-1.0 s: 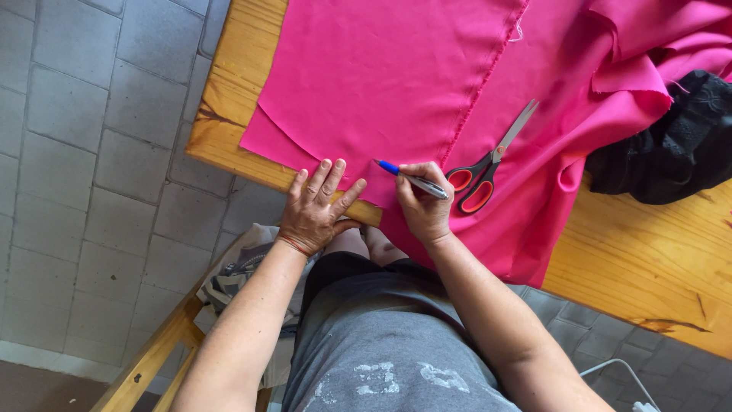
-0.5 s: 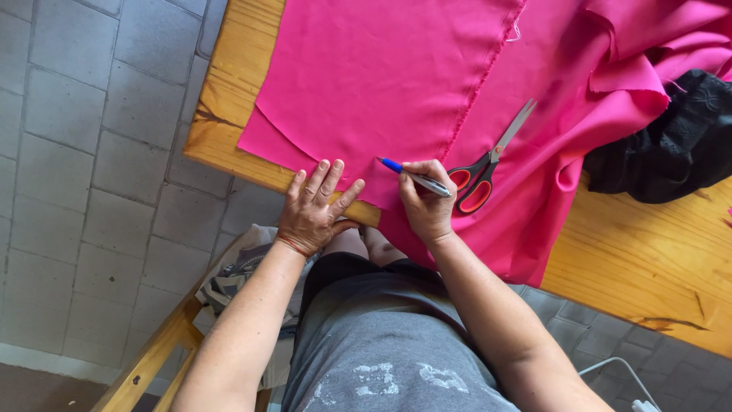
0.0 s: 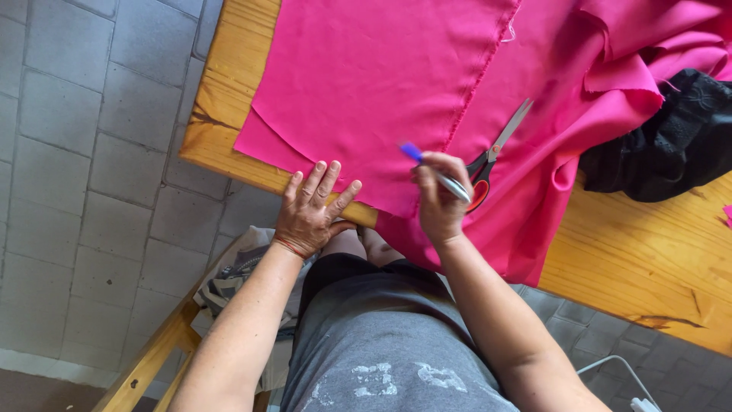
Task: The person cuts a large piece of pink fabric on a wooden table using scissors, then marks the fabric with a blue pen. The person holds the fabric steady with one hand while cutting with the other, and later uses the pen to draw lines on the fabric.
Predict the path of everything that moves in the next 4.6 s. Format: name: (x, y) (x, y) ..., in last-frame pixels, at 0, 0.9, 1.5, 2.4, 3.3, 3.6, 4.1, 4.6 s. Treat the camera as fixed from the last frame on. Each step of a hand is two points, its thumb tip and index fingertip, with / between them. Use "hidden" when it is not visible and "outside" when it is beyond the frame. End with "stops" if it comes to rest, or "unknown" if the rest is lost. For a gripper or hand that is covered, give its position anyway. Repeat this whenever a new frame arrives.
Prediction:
blue and silver pen: (436, 172) (547, 156) (416, 175) (421, 173) (427, 167) (429, 164) (440, 157) (434, 160)
scissors with red and black handles: (489, 157) (526, 155) (526, 163) stops
right hand: (424, 163)/(426, 154) (505, 159)/(521, 138) (406, 174)/(406, 166) (410, 171)/(412, 164) (418, 164)/(421, 157) (420, 162)/(422, 155) (431, 154)/(433, 147) (425, 157)/(428, 149)

